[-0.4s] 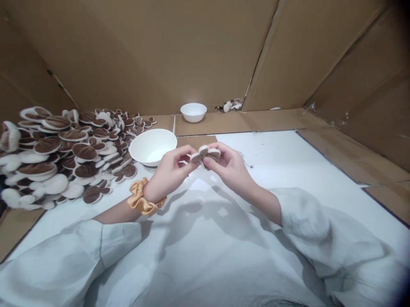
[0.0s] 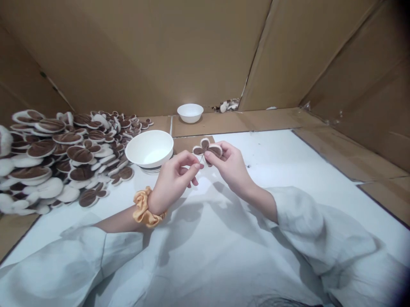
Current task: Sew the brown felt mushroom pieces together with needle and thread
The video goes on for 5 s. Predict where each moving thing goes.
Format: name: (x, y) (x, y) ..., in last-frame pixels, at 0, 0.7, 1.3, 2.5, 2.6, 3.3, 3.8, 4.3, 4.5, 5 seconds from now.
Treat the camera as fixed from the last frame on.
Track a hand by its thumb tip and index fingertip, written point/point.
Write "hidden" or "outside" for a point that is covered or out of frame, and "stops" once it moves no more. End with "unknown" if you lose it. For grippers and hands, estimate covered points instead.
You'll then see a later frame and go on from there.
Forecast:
brown and white felt piece: (208, 148) (200, 168) (198, 168) (203, 157) (203, 157) (199, 155) (200, 152) (197, 158) (198, 161) (211, 167)
left hand: (201, 164)/(198, 168) (191, 164)/(193, 168) (193, 159)/(191, 164) (198, 165)/(196, 165) (198, 165)/(196, 166) (193, 160)/(188, 166) (196, 163)/(188, 164) (189, 165)/(186, 166) (192, 166)/(188, 168) (203, 172)/(199, 173)
right hand: (205, 154)/(210, 153) (198, 172)/(200, 172) (200, 170)/(192, 167) (203, 163)/(205, 155) (204, 163)/(202, 154) (194, 176)/(197, 161) (197, 162)/(197, 164) (195, 172)/(200, 181) (208, 160)/(205, 165) (208, 164)/(211, 164)

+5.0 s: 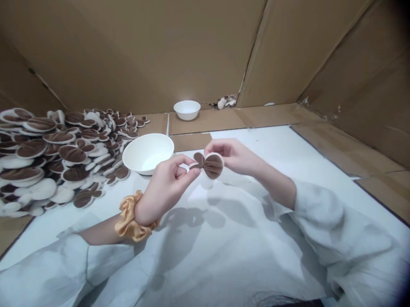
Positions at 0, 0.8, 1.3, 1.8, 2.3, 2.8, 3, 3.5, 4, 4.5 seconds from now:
brown and white felt piece: (208, 165) (200, 158) (203, 153) (203, 175) (203, 166) (205, 157) (206, 156) (246, 123) (213, 141) (205, 147)
large white bowl with dark-banded base: (148, 154) (148, 154) (148, 154) (148, 154) (148, 154) (148, 154) (148, 154) (148, 154) (149, 158) (168, 130)
left hand: (200, 170)/(196, 171) (194, 164)/(189, 166) (200, 164)/(197, 167) (192, 167)/(194, 172) (194, 171)/(194, 171) (192, 171)/(195, 167) (191, 168)/(197, 171) (189, 177)/(195, 182) (173, 187)/(186, 169) (169, 149)/(181, 135)
right hand: (205, 162)/(208, 162) (200, 161)/(200, 164) (204, 153)/(204, 161) (202, 178)/(211, 184) (200, 167)/(205, 175) (202, 158)/(208, 170) (205, 155)/(205, 164) (237, 125)/(243, 133) (214, 151)/(213, 145) (206, 154)/(203, 153)

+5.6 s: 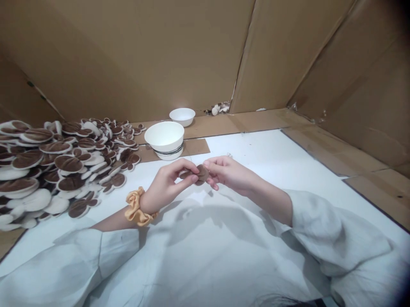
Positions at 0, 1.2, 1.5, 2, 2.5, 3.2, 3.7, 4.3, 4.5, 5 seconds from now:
brown and white felt piece: (199, 174) (195, 169) (194, 168) (191, 168) (192, 168) (192, 168) (193, 166) (195, 168) stops
left hand: (197, 177)/(197, 174) (193, 173)/(194, 169) (192, 171)/(190, 168) (191, 170)/(188, 169) (193, 169)/(188, 169) (192, 171)/(186, 172) (192, 172)/(190, 163) (192, 174)/(191, 170) (192, 174)/(191, 172) (192, 168)/(192, 167)
right hand: (198, 163)/(202, 177) (199, 174)/(202, 171) (193, 181)/(198, 162) (191, 179)/(195, 176) (192, 181)/(199, 179) (194, 181)/(190, 180) (202, 173)/(200, 164) (200, 172)/(204, 168) (199, 176)/(202, 172) (197, 176)/(202, 172)

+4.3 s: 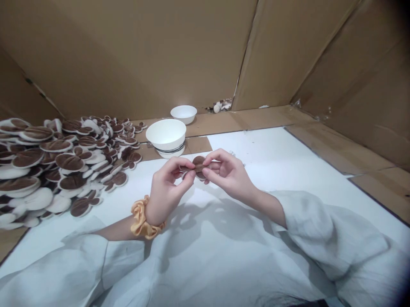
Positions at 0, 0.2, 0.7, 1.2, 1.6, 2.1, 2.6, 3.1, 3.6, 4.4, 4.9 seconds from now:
brown and white felt piece: (198, 167) (198, 168) (199, 169) (198, 170) (200, 166) (197, 167) (197, 164) (199, 160) (198, 163) (190, 168) (182, 171)
left hand: (195, 173)/(194, 169) (195, 173)/(193, 171) (195, 167)/(195, 166) (193, 163)/(194, 164) (198, 170)/(198, 158) (197, 169)/(199, 163) (194, 164)/(193, 170) (194, 168)/(194, 167) (191, 167)/(191, 172) (182, 168)/(185, 160) (182, 176)/(181, 163)
right hand: (203, 171)/(207, 167) (202, 174)/(206, 170) (201, 175)/(205, 171) (202, 173)/(209, 171) (203, 170)/(207, 156) (201, 174)/(203, 157) (198, 171)/(201, 163) (201, 166)/(202, 165) (202, 165)/(203, 164) (194, 170)/(197, 164) (188, 171)/(193, 167)

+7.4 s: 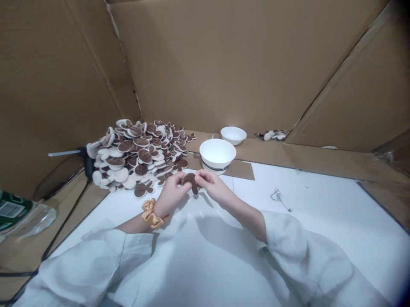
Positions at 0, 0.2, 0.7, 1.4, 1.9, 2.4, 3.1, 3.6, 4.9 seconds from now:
brown and white felt piece: (191, 182) (191, 182) (189, 179) (192, 173) (192, 178) (190, 180) (195, 176) (196, 178) (197, 181)
left hand: (192, 183)/(194, 186) (191, 184)/(193, 189) (188, 179)/(191, 181) (188, 177)/(186, 172) (193, 182)/(185, 171) (187, 180)/(182, 170) (190, 179)/(189, 173) (191, 180)/(189, 177) (195, 186)/(192, 181)
right hand: (193, 176)/(195, 184) (192, 178)/(197, 186) (191, 184)/(195, 179) (199, 178)/(197, 170) (196, 185)/(190, 177) (195, 188)/(187, 179) (200, 181)/(194, 173) (193, 182)/(195, 177) (197, 185)/(199, 182)

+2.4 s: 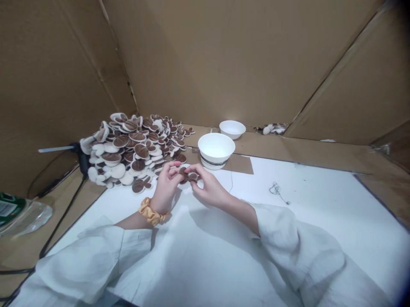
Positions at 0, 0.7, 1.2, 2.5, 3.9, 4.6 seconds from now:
brown and white felt piece: (188, 175) (194, 171) (195, 173) stops
left hand: (185, 175)/(180, 165) (189, 175)/(187, 168) (189, 175)/(187, 172) (193, 181)/(190, 176) stops
right hand: (194, 183)/(186, 174) (199, 176)/(192, 168) (192, 177)/(193, 172) (196, 180)/(198, 177) (197, 182)/(200, 174) (193, 177)/(199, 175)

